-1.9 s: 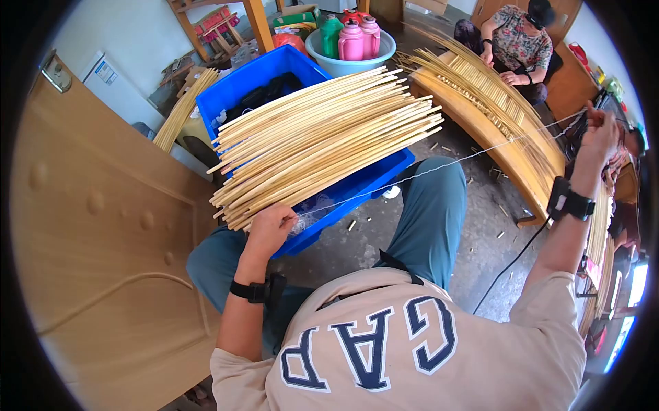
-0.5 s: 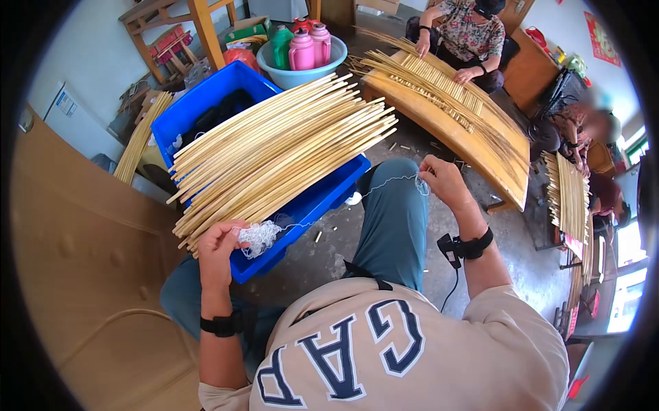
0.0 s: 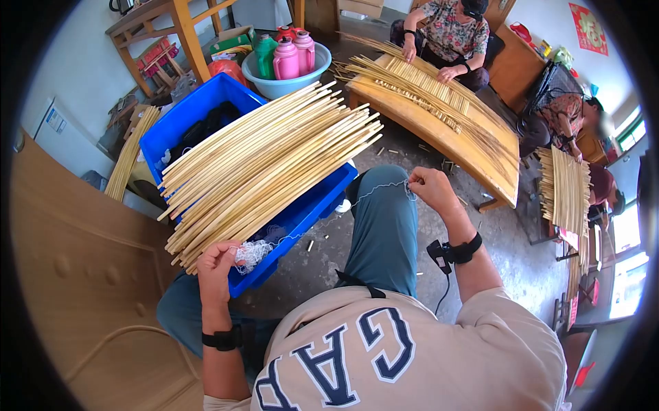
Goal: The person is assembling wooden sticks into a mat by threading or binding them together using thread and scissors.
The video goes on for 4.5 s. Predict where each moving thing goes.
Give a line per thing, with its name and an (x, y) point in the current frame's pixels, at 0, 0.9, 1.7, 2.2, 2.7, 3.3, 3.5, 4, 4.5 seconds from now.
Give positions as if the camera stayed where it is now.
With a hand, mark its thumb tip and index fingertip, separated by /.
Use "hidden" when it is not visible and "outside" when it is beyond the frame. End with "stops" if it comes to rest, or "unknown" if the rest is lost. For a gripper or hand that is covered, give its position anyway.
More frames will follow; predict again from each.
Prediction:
tangled wad of white thread: (251, 254) (265, 251) (265, 251) (264, 249) (257, 254) (246, 255) stops
length of white thread: (360, 198) (356, 211) (339, 187) (387, 179) (514, 115) (438, 164) (421, 167) (276, 181) (227, 269)
left hand: (232, 246)/(236, 243) (252, 246)/(254, 242) (255, 254)/(253, 251) (255, 254)/(256, 251) (249, 256)/(252, 252) (243, 273)/(239, 245) (266, 258)/(263, 223) (229, 289)/(239, 290) (141, 370)/(144, 374)
right hand: (412, 183)/(412, 179) (275, 245)/(273, 235) (369, 148)/(366, 152) (492, 110)/(481, 111) (547, 82)/(543, 76) (463, 113)/(457, 112) (429, 131)/(422, 127) outside (477, 34)/(472, 37)

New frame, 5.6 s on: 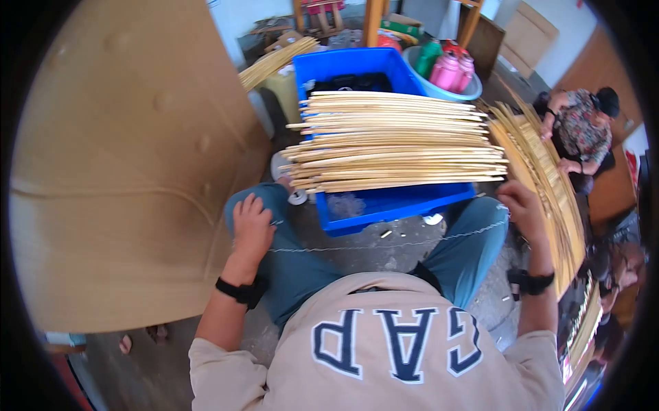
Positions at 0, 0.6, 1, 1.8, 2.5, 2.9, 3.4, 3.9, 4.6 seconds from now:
length of white thread: (396, 246) (411, 243) (457, 227) (463, 226) (462, 229) (463, 230) (465, 231) (466, 230) (469, 227)
left hand: (272, 224)/(270, 216) (319, 214)/(321, 218) (373, 202)/(376, 205) (395, 203)/(395, 205) (397, 218)/(396, 219) (397, 211)/(397, 212) (409, 219)/(407, 221) (412, 216)/(411, 219) (412, 225)/(412, 229)
right hand: (501, 194)/(500, 192) (427, 198)/(428, 197) (461, 165)/(463, 164) (498, 221)/(505, 219) (417, 220)/(410, 199) (414, 219)/(414, 224) (418, 221)/(418, 223) (417, 239)/(422, 239) (430, 229)/(442, 227)

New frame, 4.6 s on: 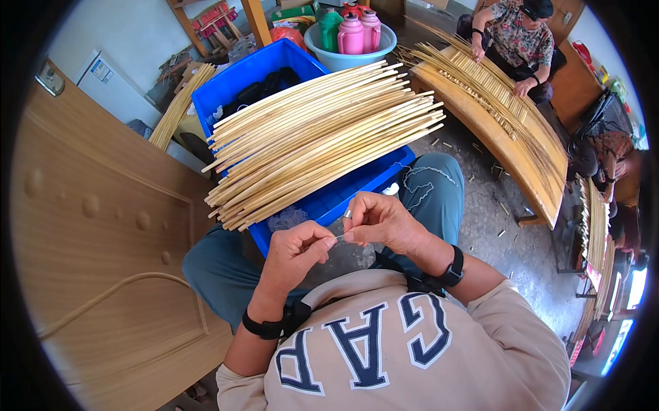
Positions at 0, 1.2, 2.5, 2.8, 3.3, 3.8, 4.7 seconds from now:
left hand: (330, 239)/(333, 242) (340, 248)/(343, 224) (255, 285)/(256, 272) (263, 243)/(256, 217) (274, 204)/(279, 157) (256, 183)/(263, 153) (285, 122)/(268, 120)
right hand: (349, 239)/(363, 229) (350, 237)/(348, 234) (449, 151)/(454, 142) (396, 162)/(397, 154) (351, 164)/(348, 167) (347, 142)/(347, 142) (346, 139)/(342, 139)

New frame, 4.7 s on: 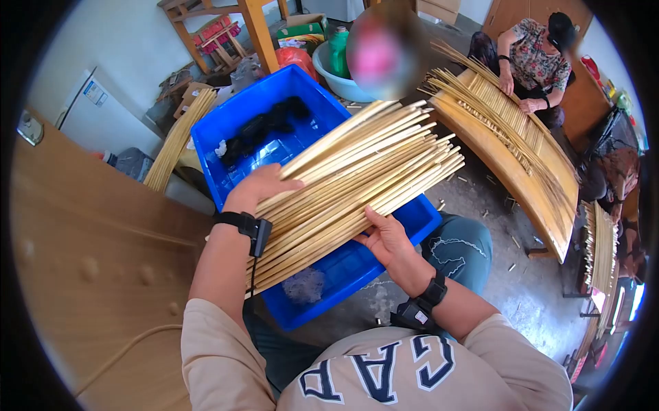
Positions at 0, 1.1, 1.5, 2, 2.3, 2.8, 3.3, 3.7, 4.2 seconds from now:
blue plastic bin: (309, 190) (309, 190) (309, 190) (304, 191) (303, 189) (300, 189) (307, 181) (331, 179) (367, 163)
bundle of wooden sticks: (335, 190) (249, 245) (188, 290) (160, 320) (169, 316) (162, 316) (169, 316) (191, 295) (251, 244)
tangled wad of white thread: (304, 285) (304, 285) (304, 285) (306, 273) (300, 275) (286, 273) (300, 267) (338, 268) (364, 252)
left hand: (297, 180)/(277, 171) (245, 312)/(240, 234) (202, 361)/(200, 314) (196, 379)/(188, 339) (198, 372)/(189, 334) (199, 374)/(186, 333) (181, 349)/(174, 313) (190, 299)/(193, 275) (253, 242)/(253, 230)
right hand: (368, 204)/(362, 200) (340, 266)/(322, 208) (342, 295)/(343, 304) (360, 250)/(359, 248) (357, 256)/(356, 251) (350, 246)/(343, 249) (361, 240)/(363, 231) (413, 234)/(410, 221) (442, 229)/(439, 215)

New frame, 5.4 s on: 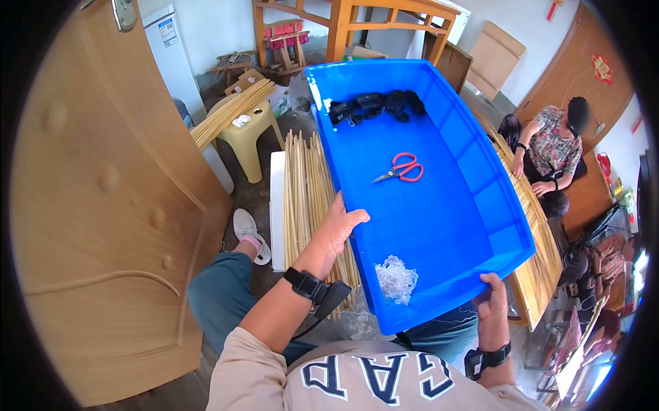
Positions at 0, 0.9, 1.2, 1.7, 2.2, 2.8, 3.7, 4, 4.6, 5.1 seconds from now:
blue plastic bin: (417, 190) (381, 248) (401, 239) (416, 270) (371, 358) (342, 360) (285, 342) (234, 400) outside outside
tangled wad of white thread: (395, 279) (376, 358) (420, 361) (450, 364) (445, 385) (443, 373) (437, 355) (408, 399) outside outside
left hand: (367, 213)/(361, 187) (307, 303)/(292, 250) (350, 338)/(317, 265) outside/(398, 387) outside outside (189, 410)/(173, 396) outside unknown
right hand: (482, 273)/(481, 263) (497, 297)/(483, 280) (534, 286)/(520, 260) (561, 270)/(557, 235) (536, 283)/(513, 268) (498, 272)/(474, 256) (475, 216)/(466, 208) (456, 208)/(434, 189) (429, 301)/(398, 235) outside

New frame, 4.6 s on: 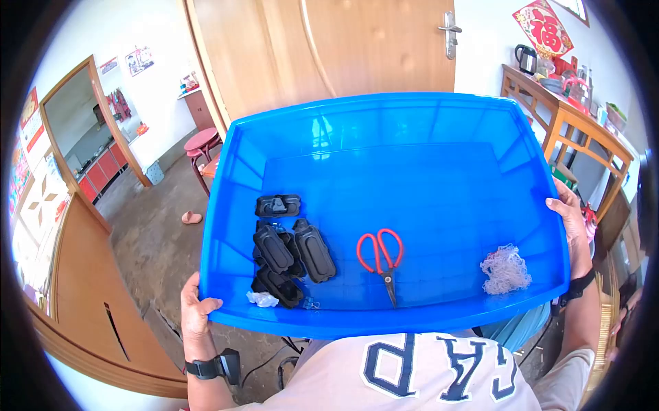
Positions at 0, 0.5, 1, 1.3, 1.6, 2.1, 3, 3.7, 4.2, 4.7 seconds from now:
blue plastic bin: (383, 218) (302, 224) (274, 256) (280, 267) (292, 273) (296, 272) (264, 270) (246, 284) (244, 299) (251, 302)
tangled wad of white thread: (506, 270) (409, 273) (358, 275) (357, 277) (358, 276) (324, 266) (268, 251) (259, 271) (256, 280) (258, 276)
left hand: (219, 300)/(214, 274) (144, 308)/(143, 291) (144, 316)/(147, 307) (150, 306)/(151, 301) (164, 304)/(162, 296) (278, 310)/(268, 292) (242, 278)/(234, 260) (213, 282)/(209, 268) (229, 317)/(224, 308) (238, 335)/(238, 335)
right hand: (548, 201)/(543, 171) (440, 181)/(429, 153) (364, 198)/(358, 186) (365, 211)/(359, 204) (372, 216)/(369, 213) (373, 217)/(371, 216) (345, 214)/(347, 226) (412, 199)/(414, 211) (432, 192)/(428, 206) (433, 200)/(430, 211)

